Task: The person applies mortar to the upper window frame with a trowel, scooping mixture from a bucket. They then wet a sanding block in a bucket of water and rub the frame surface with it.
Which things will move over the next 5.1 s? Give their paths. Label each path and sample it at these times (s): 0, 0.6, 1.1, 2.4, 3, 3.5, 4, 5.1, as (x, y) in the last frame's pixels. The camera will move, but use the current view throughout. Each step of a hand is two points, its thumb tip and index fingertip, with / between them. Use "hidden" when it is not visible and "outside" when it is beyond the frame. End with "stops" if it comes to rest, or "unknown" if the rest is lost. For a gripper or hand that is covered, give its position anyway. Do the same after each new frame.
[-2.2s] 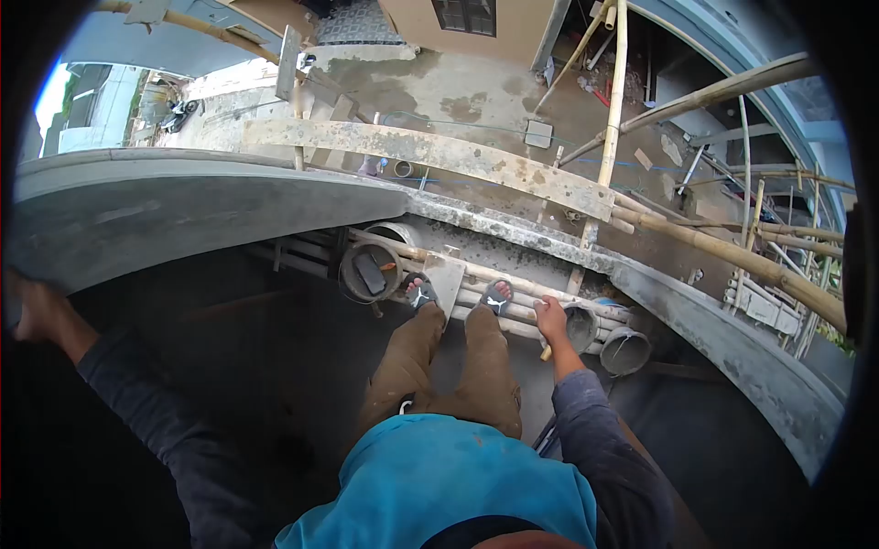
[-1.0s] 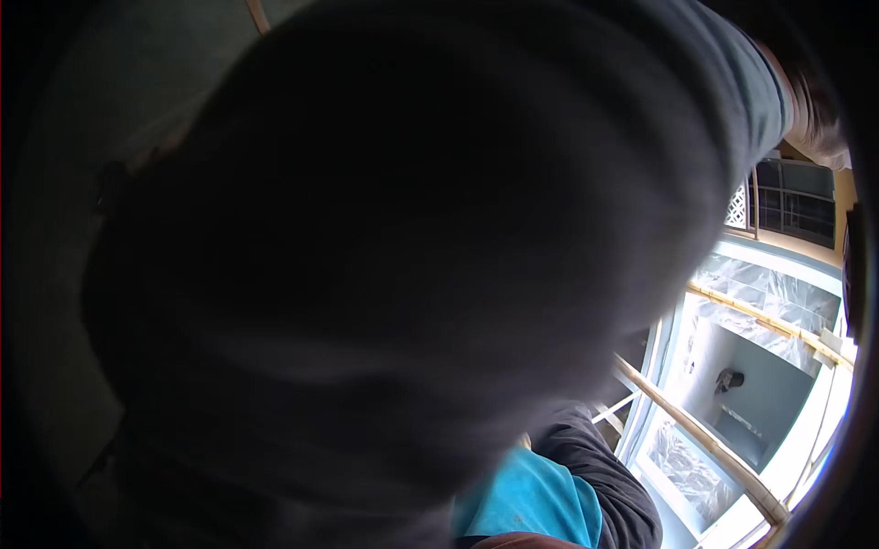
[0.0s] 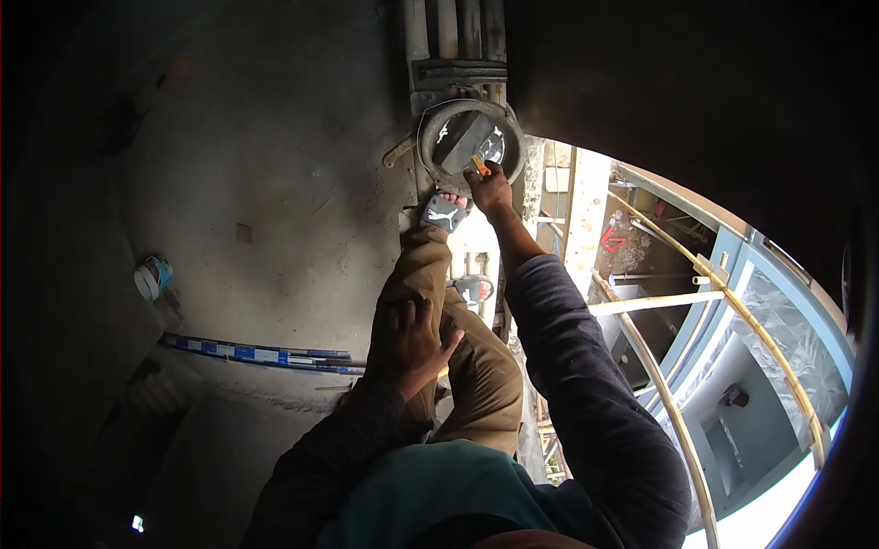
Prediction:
gray sanding block: (466, 143) (473, 137) (474, 135) (628, 386) hidden hidden hidden hidden
right hand: (465, 170)/(488, 161) (456, 140)/(492, 133) (447, 143)/(486, 120) (614, 404)/(645, 379) unknown

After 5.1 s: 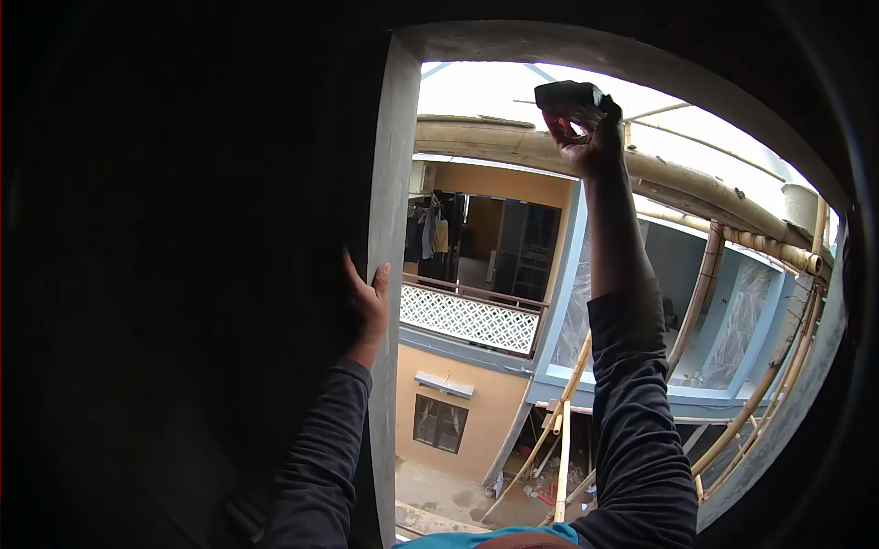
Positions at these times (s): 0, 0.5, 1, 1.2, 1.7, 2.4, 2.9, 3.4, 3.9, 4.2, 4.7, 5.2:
gray sanding block: (567, 99) (424, 54) (505, 35) (657, 65) (500, 63) (452, 43) (630, 63) (674, 330) (643, 463) (583, 546) outside outside
right hand: (595, 86)/(573, 85) (430, 36)/(412, 45) (530, 32)/(508, 16) (673, 57)/(655, 44) (531, 62)/(508, 58) (457, 46)/(450, 36) (649, 52)/(633, 27) (806, 152)/(783, 116) (664, 459)/(652, 450) (600, 535)/(588, 535) outside outside

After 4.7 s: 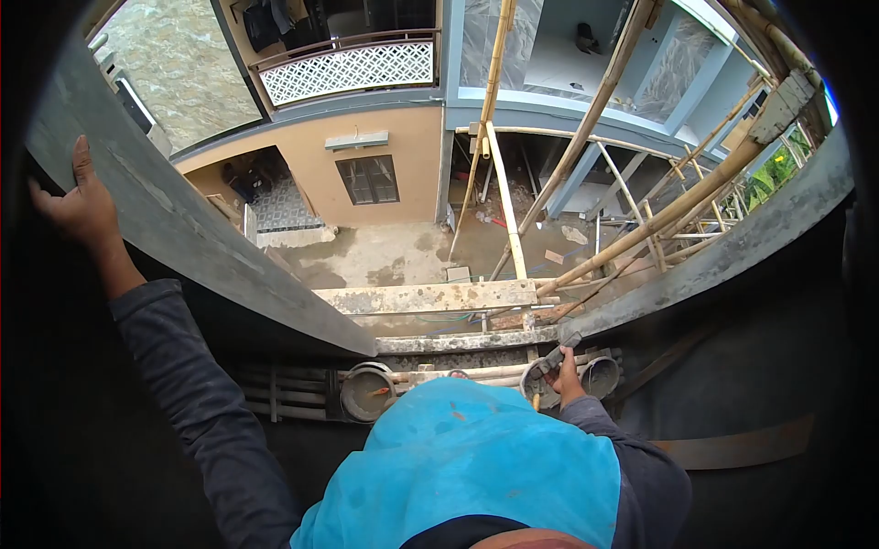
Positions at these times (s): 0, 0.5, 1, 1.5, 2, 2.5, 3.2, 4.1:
gray sanding block: (556, 355) (556, 343) (548, 339) (543, 332) (536, 330) (532, 325) (531, 331) (526, 324)
left hand: (83, 126)/(39, 159) (81, 131)/(40, 165) (83, 130)/(38, 168) (82, 131)/(39, 168) (84, 131)/(35, 177) stops
right hand: (563, 343)/(553, 351) (561, 331)/(555, 336) (550, 328)/(546, 334) (546, 320)/(543, 326) (537, 317)/(535, 325) (532, 312)/(529, 318) (533, 316)/(529, 325) (525, 311)/(524, 317)

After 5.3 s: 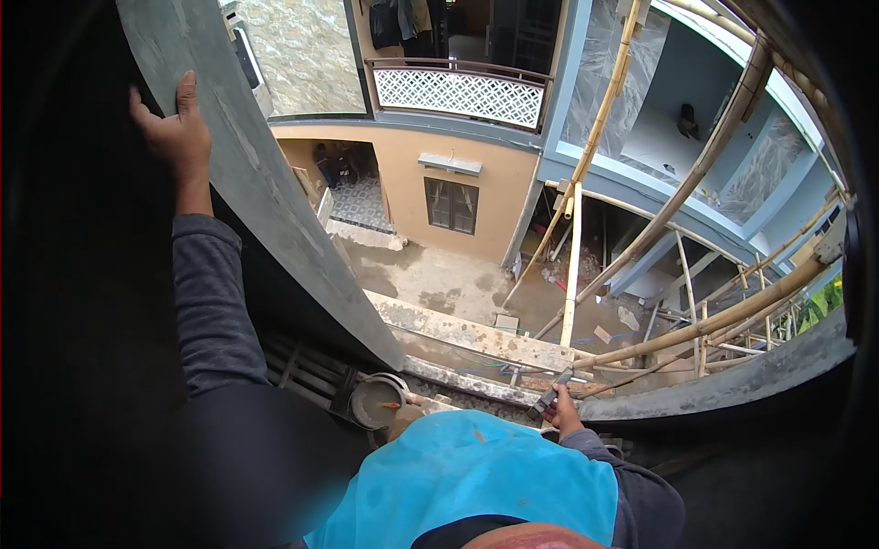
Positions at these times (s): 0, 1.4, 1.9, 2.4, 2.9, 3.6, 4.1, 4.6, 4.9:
gray sanding block: (551, 394) (543, 387) (540, 383) (524, 360) (510, 352) (544, 384) (547, 377) (518, 371) (507, 354)
left hand: (196, 66)/(136, 84) (198, 67)/(136, 84) (196, 71)/(139, 83) (194, 68)/(135, 85) (194, 69)/(136, 84) (183, 76)/(137, 92) (344, 402)/(346, 410) (340, 458)/(359, 456) (370, 458)/(384, 439)
right hand: (555, 381)/(551, 386) (544, 377)/(541, 382) (542, 368)/(540, 376) (523, 340)/(524, 349) (511, 337)/(510, 345) (547, 371)/(541, 378) (550, 363)/(543, 372) (519, 351)/(518, 359) (503, 339)/(502, 348)

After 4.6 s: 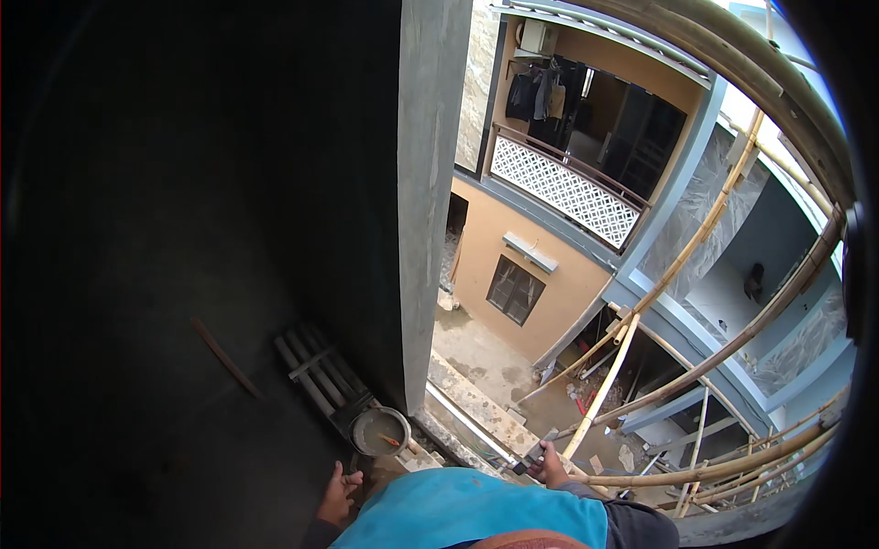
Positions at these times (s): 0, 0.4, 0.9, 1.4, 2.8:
gray sanding block: (532, 457) (531, 438) (525, 438) (509, 416) (534, 425)
left hand: (339, 462)/(356, 469) (396, 473)/(411, 463) (405, 419)/(410, 404) (394, 404)/(399, 392) (417, 466)/(403, 453)
right hand: (541, 440)/(535, 447) (535, 424)/(528, 432) (529, 424)/(522, 434) (512, 404)/(504, 412) (534, 411)/(527, 417)

